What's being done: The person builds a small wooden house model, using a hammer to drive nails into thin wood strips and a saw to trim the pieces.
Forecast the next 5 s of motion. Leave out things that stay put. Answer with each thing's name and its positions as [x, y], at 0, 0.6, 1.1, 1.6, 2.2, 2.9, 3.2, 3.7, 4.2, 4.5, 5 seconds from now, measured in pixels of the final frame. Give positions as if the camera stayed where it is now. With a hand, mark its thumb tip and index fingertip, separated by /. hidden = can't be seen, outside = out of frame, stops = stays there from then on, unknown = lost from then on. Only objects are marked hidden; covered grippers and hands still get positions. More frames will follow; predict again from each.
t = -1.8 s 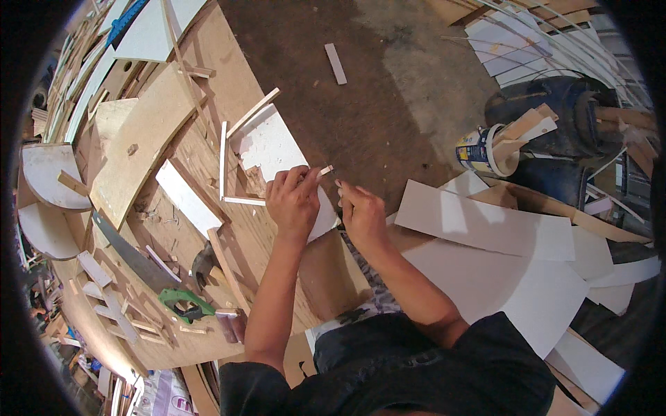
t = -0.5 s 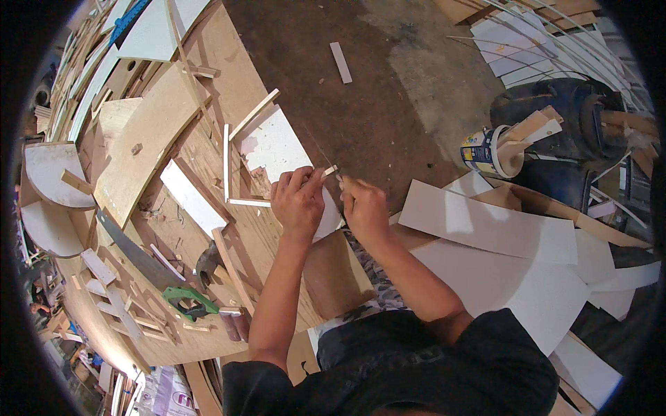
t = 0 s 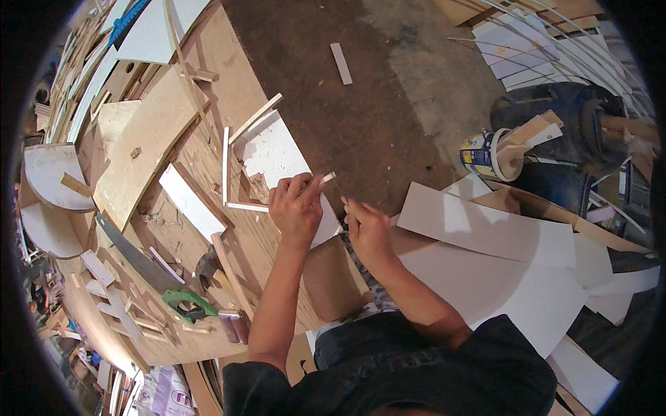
thin hacksaw blade: [338, 187] [337, 188] [333, 179] [337, 182] [336, 184] [332, 171] [334, 176] [342, 192] [340, 190] [342, 195] [337, 180]
right hand: [350, 209]/[345, 198] [348, 207]/[342, 197] [346, 201]/[341, 190] [349, 208]/[345, 196] [348, 207]/[343, 196] [344, 198]/[341, 189] [349, 201]/[345, 192] [357, 221]/[352, 208] [353, 217]/[348, 207] [353, 217]/[349, 206] [352, 205]/[346, 195]

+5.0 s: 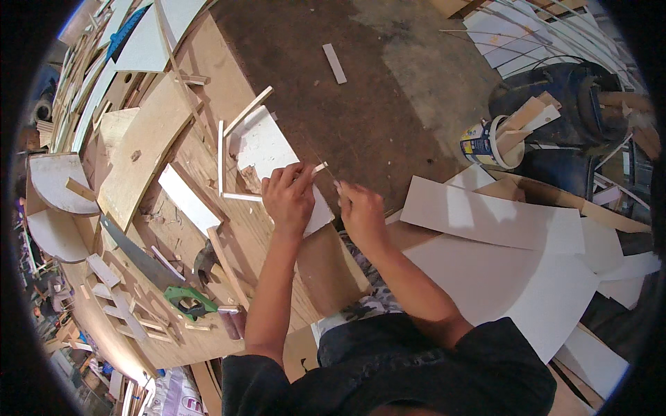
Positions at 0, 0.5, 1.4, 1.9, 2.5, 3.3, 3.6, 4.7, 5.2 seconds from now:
right hand: [345, 195]/[339, 185] [339, 189]/[334, 180] [345, 188]/[342, 189] [345, 196]/[344, 198] [343, 194]/[342, 196] [342, 183]/[344, 187] [346, 190]/[345, 190] [339, 189]/[337, 188] [342, 195]/[338, 181]

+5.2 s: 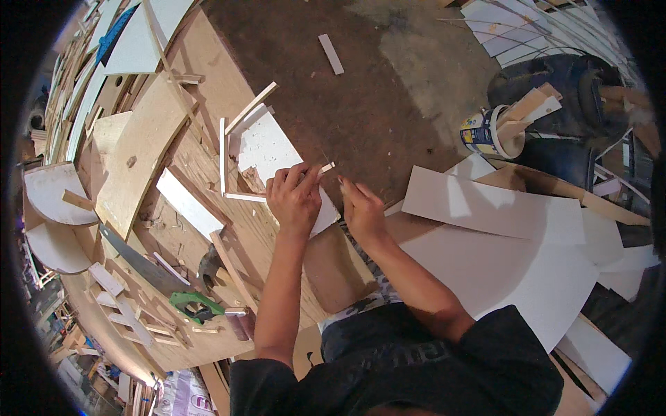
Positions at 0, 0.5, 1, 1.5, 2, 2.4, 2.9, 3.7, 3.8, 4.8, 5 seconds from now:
thin hacksaw blade: [333, 166] [328, 161] [335, 175] [330, 164] [326, 157] [325, 160] [334, 175] [327, 158] [324, 155] [329, 160] [330, 154]
right hand: [345, 193]/[341, 178] [342, 187]/[339, 176] [343, 192]/[340, 185] [339, 187]/[337, 181] [340, 187]/[337, 179] [340, 180]/[333, 188] [344, 190]/[343, 193] [349, 180]/[350, 182] [347, 177]/[348, 179] [349, 178]/[357, 177] [344, 174]/[355, 173]

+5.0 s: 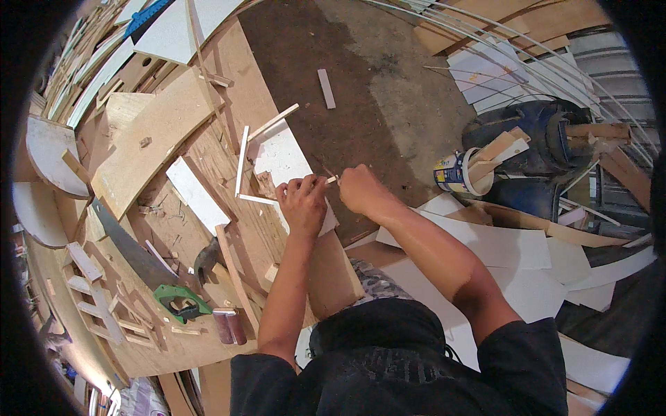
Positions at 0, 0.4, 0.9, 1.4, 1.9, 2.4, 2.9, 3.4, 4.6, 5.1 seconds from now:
house-shaped wooden strip frame: [239, 180] [236, 183] [235, 183] [234, 185] [233, 185] [228, 186] [228, 187] [231, 181] stops
thin hacksaw blade: [329, 173] [331, 180] [325, 175] [326, 177] [325, 178] [329, 178] [322, 186] [321, 193] [318, 188] [321, 196]
left hand: [320, 188]/[321, 181] [318, 189]/[320, 182] [317, 188]/[318, 182] [317, 189]/[318, 182] [315, 189]/[318, 182] [310, 186]/[314, 179] [306, 188]/[311, 180] stops
right hand: [340, 191]/[348, 192] [348, 198]/[350, 197] [339, 193]/[344, 195] [344, 195]/[347, 197] [343, 198]/[346, 202] [342, 198]/[346, 205] [333, 203]/[335, 207] stops

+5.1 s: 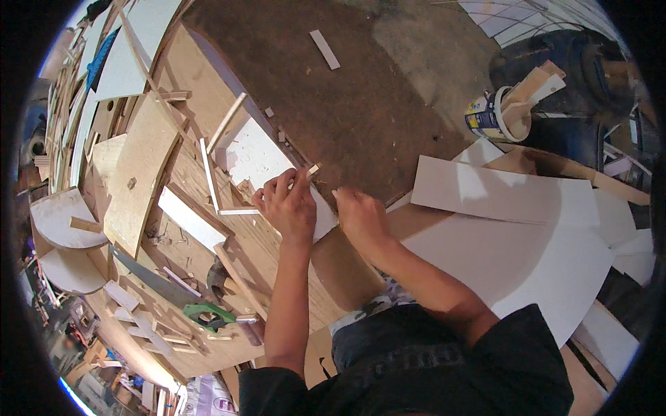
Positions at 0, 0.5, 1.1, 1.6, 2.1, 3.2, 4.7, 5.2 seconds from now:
house-shaped wooden strip frame: [213, 197] [215, 198] [215, 201] [212, 198] [214, 199] [220, 192] [229, 186] [226, 192]
thin hacksaw blade: [323, 184] [316, 167] [317, 164] [316, 170] [318, 172] [315, 158] [321, 159] [329, 168]
left hand: [301, 180]/[305, 168] [301, 176]/[302, 167] [301, 175]/[302, 165] [302, 175]/[301, 167] [302, 175]/[302, 168] [306, 178]/[309, 169] [315, 178]/[318, 168] [315, 179]/[318, 170]
right hand: [335, 190]/[337, 192] [330, 182]/[331, 183] [333, 182]/[341, 190] [326, 177]/[330, 198] [327, 180]/[331, 190] [336, 182]/[338, 183] [338, 178]/[345, 176] [351, 178]/[356, 178]

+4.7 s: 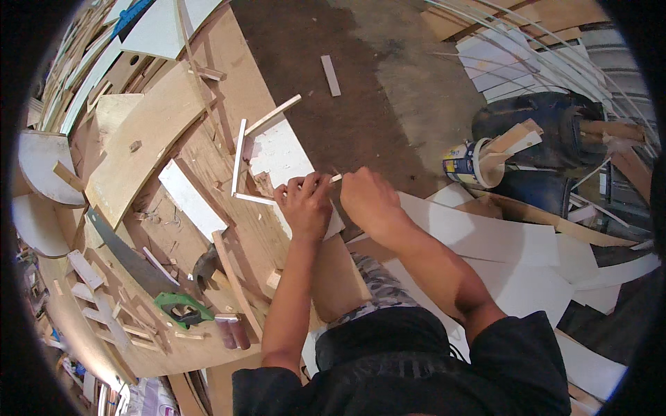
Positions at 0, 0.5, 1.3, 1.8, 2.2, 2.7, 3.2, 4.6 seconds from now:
house-shaped wooden strip frame: [236, 179] [232, 184] [233, 180] [232, 185] [228, 184] [228, 185] [227, 189] [115, 334]
thin hacksaw blade: [334, 171] [339, 179] [332, 172] [323, 154] [328, 170] [332, 180] [348, 211] [169, 273]
left hand: [321, 188]/[326, 179] [320, 189]/[325, 181] [320, 191]/[325, 180] [320, 188]/[325, 180] [315, 189]/[321, 180] [311, 186]/[317, 177] [312, 185]/[313, 177] [142, 368]/[138, 358]
right hand: [347, 189]/[351, 190] [360, 190]/[360, 193] [352, 189]/[352, 191] [346, 197]/[342, 185] [340, 199]/[338, 181] [341, 209]/[340, 188] [359, 231]/[355, 219] [212, 305]/[203, 288]

